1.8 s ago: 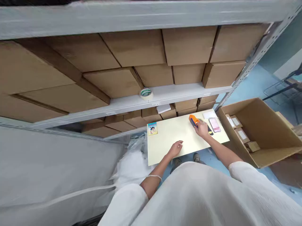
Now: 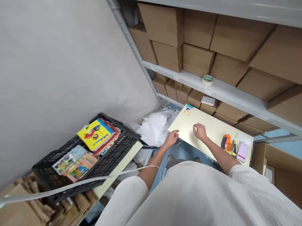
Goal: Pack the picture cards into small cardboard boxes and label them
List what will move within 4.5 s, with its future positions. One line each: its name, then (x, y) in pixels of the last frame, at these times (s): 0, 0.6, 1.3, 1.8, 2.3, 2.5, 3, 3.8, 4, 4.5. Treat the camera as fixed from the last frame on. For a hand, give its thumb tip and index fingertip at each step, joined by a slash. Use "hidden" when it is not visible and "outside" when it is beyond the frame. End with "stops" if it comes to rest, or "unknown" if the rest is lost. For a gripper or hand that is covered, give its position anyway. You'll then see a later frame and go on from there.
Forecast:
white foam wrapping sheet: hidden hidden hidden hidden (156, 127) (156, 128) (150, 115) (179, 126) (180, 123) (185, 128)
left hand: (177, 135)/(180, 131) (156, 136)/(158, 132) (156, 127)/(156, 125) (156, 129)/(154, 128) (156, 131)/(154, 128) (155, 131)/(153, 129) (153, 121)/(150, 115) (176, 129)/(180, 128) (180, 128)/(184, 127) (180, 134)/(182, 132)
right hand: (194, 127)/(193, 127) (164, 127)/(164, 126) (161, 121)/(160, 122) (162, 126)/(160, 126) (158, 128)/(157, 126) (158, 127)/(157, 127) (153, 115)/(152, 116) (190, 132)/(188, 132) (193, 135)/(190, 133) (191, 134)/(194, 132)

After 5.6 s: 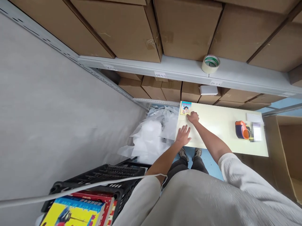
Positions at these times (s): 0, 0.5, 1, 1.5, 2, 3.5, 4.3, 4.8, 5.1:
blue and yellow picture card pack: (185, 108) (186, 108) (185, 113) (184, 113) (194, 108) (206, 124) (206, 123) (205, 123) (200, 122)
white foam wrapping sheet: (178, 127) (178, 127) (178, 126) (177, 127) (177, 127) (195, 127) (194, 126) (193, 127) (194, 124)
left hand: (190, 138)/(191, 127) (190, 141)/(190, 128) (190, 139)/(190, 126) (190, 140)/(190, 126) (190, 137)/(189, 125) (205, 140)/(208, 131) (202, 135)/(204, 129) (204, 133)/(203, 129) (200, 129)/(200, 128)
right hand: (188, 115)/(191, 113) (184, 113)/(191, 111) (195, 115)/(194, 113) (189, 117)/(191, 115) (197, 114)/(200, 114) (215, 130)/(217, 127) (212, 130)/(209, 127) (207, 129)/(209, 128) (200, 125)/(201, 128)

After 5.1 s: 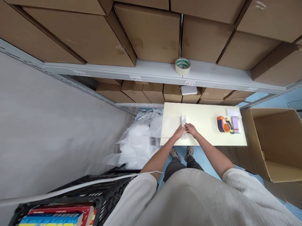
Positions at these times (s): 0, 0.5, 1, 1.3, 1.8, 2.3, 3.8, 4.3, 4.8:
blue and yellow picture card pack: (184, 122) (181, 123) (187, 124) (197, 123) (187, 124) (194, 124) (197, 123) stops
white foam wrapping sheet: (178, 124) (179, 128) (184, 128) (192, 126) (186, 127) (190, 126) (196, 124) (196, 124) (193, 126)
black and yellow utility knife: (230, 126) (230, 126) (230, 126) (230, 126) (230, 126) (230, 126) (227, 123) (231, 117) (195, 122)
left hand: (184, 128)/(185, 127) (177, 130)/(176, 125) (183, 133)/(183, 127) (192, 134)/(194, 130) (180, 130)/(181, 127) (185, 134)/(188, 129) (196, 135)/(196, 128) (194, 134)/(194, 126) (176, 135)/(177, 128)
right hand: (184, 125)/(185, 127) (183, 128)/(182, 127) (190, 128)/(191, 126) (199, 127)/(200, 125) (191, 127)/(192, 126) (197, 128)/(198, 128) (229, 129)/(228, 127) (230, 121)/(231, 118) (196, 125)/(194, 123)

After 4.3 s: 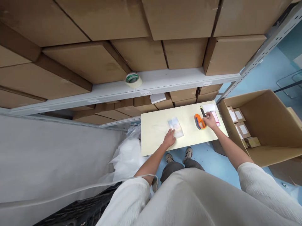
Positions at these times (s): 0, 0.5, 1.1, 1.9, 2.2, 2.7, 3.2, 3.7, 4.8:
black and yellow utility knife: (203, 114) (168, 128) (154, 132) (158, 146) (158, 147) (161, 137) (180, 109) (185, 76) (187, 76)
left hand: (174, 138)/(174, 130) (155, 143)/(156, 136) (149, 149)/(151, 142) (149, 150)/(152, 142) (149, 150)/(152, 142) (148, 147)/(151, 142) (158, 138)/(160, 132) (166, 131)/(167, 125) (175, 134)/(174, 128)
right hand: (204, 117)/(205, 114) (170, 130)/(169, 128) (154, 133)/(157, 133) (158, 148)/(161, 148) (159, 147)/(162, 148) (160, 138)/(164, 138) (181, 114)/(181, 109) (192, 81)/(189, 77) (180, 127)/(180, 124)

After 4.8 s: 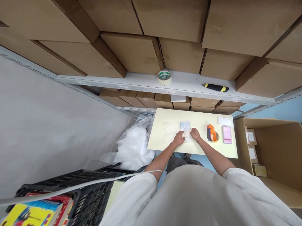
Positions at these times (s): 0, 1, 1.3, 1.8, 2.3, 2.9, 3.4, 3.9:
blue and yellow picture card pack: (185, 129) (175, 131) (175, 131) (170, 126) (163, 118) stops
white foam wrapping sheet: (185, 132) (174, 133) (175, 134) (169, 128) (162, 120) stops
left hand: (183, 138)/(184, 132) (170, 137)/(171, 133) (171, 138)/(172, 133) (166, 136)/(168, 129) (162, 130)/(161, 122) (162, 128)/(163, 123) (167, 132)/(169, 126) (161, 147)/(161, 139)
right hand: (191, 133)/(191, 129) (179, 135)/(179, 133) (179, 135)/(180, 134) (174, 131)/(175, 129) (165, 123)/(166, 121) (171, 123)/(171, 122) (181, 131)/(181, 130) (172, 138)/(171, 136)

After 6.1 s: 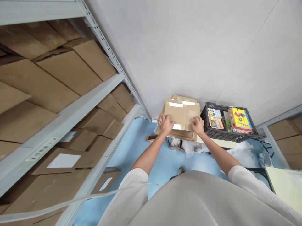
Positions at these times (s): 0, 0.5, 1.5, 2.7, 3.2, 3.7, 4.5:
small cardboard box with white labels: (181, 116) (193, 114) outside outside outside outside outside
left hand: (172, 122)/(169, 116) (184, 118)/(181, 111) (287, 180)/(291, 176) (300, 193)/outside outside outside outside
right hand: (192, 124)/(192, 119) (207, 120)/(206, 116) outside outside unknown

